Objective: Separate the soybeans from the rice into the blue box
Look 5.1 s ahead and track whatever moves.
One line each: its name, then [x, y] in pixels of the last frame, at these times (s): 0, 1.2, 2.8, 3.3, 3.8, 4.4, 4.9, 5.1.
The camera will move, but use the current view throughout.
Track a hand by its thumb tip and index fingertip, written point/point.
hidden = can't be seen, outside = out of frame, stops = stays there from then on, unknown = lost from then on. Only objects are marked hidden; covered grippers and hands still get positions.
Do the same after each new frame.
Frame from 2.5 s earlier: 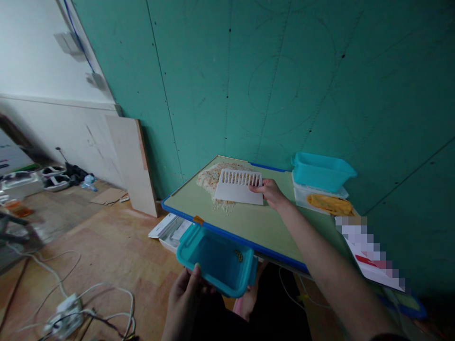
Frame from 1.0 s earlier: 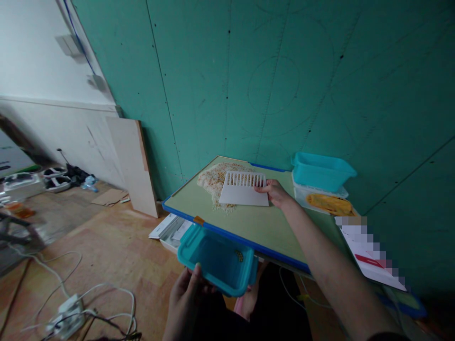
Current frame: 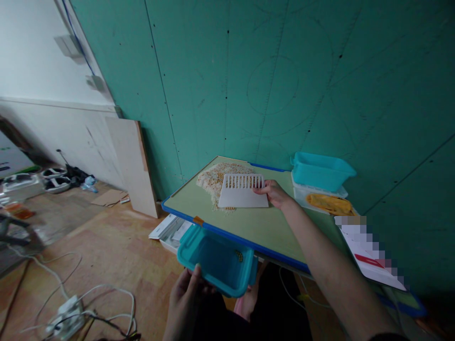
shallow blue plastic box: [217, 261] [216, 261] [217, 261] [217, 261] [217, 261] [214, 261] [205, 256] [199, 253]
white slotted plastic scraper: [243, 190] [243, 191] [241, 194] [241, 194] [241, 194] [235, 186] [233, 190] [231, 191]
left hand: [202, 268]/[204, 276] [201, 268]/[205, 278] [202, 268]/[206, 276] [202, 269]/[206, 277] [202, 268]/[207, 278] [197, 268]/[200, 279] [189, 266]/[193, 275] [183, 263]/[186, 273]
right hand: [253, 191]/[252, 188] [253, 192]/[252, 187] [252, 194]/[250, 190] [252, 194]/[249, 189] [251, 194]/[249, 190] [245, 188]/[245, 185] [240, 191]/[241, 188] [239, 193]/[240, 188]

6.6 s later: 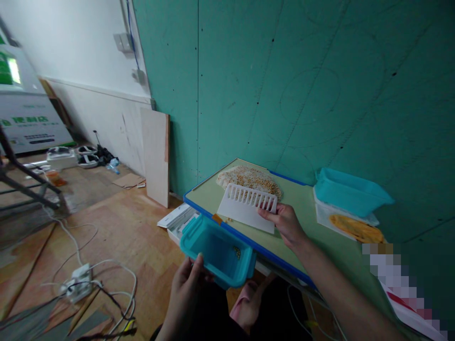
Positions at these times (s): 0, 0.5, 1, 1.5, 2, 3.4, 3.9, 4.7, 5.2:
shallow blue plastic box: [218, 251] [220, 254] [226, 259] [231, 261] [238, 268] stops
white slotted plastic scraper: [248, 207] [248, 217] [276, 205] [279, 211] [280, 212] [283, 219] [284, 223] [281, 230] [280, 234]
left hand: [202, 257]/[205, 266] [204, 258]/[207, 268] [211, 264]/[214, 275] [218, 266]/[219, 275] [224, 271]/[225, 283] stops
right hand: [257, 211]/[257, 206] [256, 222]/[255, 218] [287, 209]/[288, 205] [291, 215]/[291, 213] [292, 216]/[292, 212] [297, 223]/[295, 221] [299, 227]/[295, 225] [297, 234]/[294, 232] [294, 238]/[290, 234]

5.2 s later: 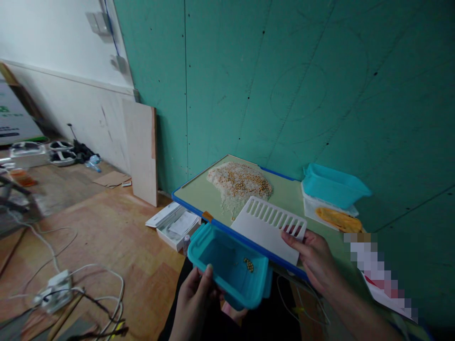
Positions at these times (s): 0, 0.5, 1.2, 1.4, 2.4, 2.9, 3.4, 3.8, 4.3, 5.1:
shallow blue plastic box: [228, 265] [215, 257] [216, 257] [217, 258] stops
white slotted plastic scraper: [270, 229] [264, 215] [257, 215] [255, 215] [249, 215] [246, 217] [245, 219] [226, 226] [213, 214] [247, 213]
left hand: [213, 268]/[215, 280] [199, 263]/[203, 274] [200, 264]/[203, 275] [201, 263]/[203, 275] [202, 263]/[204, 276] [202, 264]/[205, 277] stops
right hand: [283, 233]/[280, 228] [274, 220]/[274, 217] [267, 218]/[267, 216] [266, 218]/[266, 216] [259, 218]/[259, 215] [257, 219]/[257, 216] [256, 226]/[255, 223] [247, 239]/[234, 229] [230, 229]/[220, 218] [270, 231]/[255, 220]

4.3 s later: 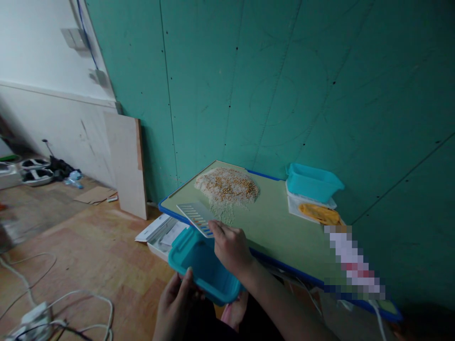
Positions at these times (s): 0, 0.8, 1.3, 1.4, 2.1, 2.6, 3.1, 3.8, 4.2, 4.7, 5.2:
shallow blue plastic box: [205, 264] [208, 264] [206, 264] [206, 264] [207, 264] [209, 263] [207, 258] [200, 250] stops
white slotted plastic scraper: [199, 221] [233, 217] [253, 214] [258, 215] [270, 208] [267, 207] [251, 202] [235, 190] [228, 188] stops
left hand: [194, 273]/[196, 280] [192, 273]/[195, 282] [193, 271]/[195, 279] [194, 272]/[195, 277] [194, 275]/[195, 277] [196, 273]/[197, 283] [194, 267]/[196, 269] [191, 260]/[192, 263] [190, 264]/[190, 270] [191, 269]/[191, 268] [191, 265]/[189, 269]
right hand: [217, 233]/[207, 224] [255, 231]/[241, 222] [273, 227]/[262, 221] [277, 226]/[266, 221] [284, 215]/[280, 217] [277, 214]/[275, 215] [260, 208]/[260, 208] [242, 195]/[243, 195] [236, 191]/[238, 192] [234, 191]/[235, 192] [233, 192]/[233, 191]

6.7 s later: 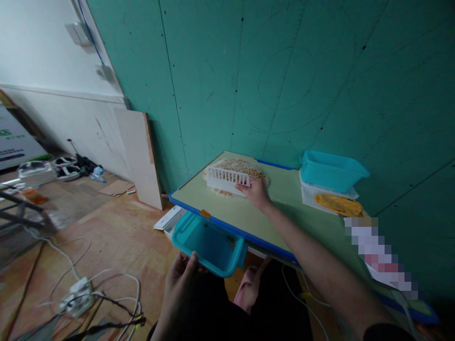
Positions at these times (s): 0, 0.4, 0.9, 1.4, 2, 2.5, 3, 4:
white slotted plastic scraper: [228, 181] [227, 183] [225, 184] [226, 183] [224, 186] [222, 187] [221, 190] [224, 186]
right hand: [236, 185]/[236, 185] [234, 187]/[235, 186] [232, 188]/[233, 186] [234, 188]/[234, 188] [232, 191]/[232, 191] [230, 191]/[231, 192] [230, 194]/[231, 195] [231, 192]/[232, 189]

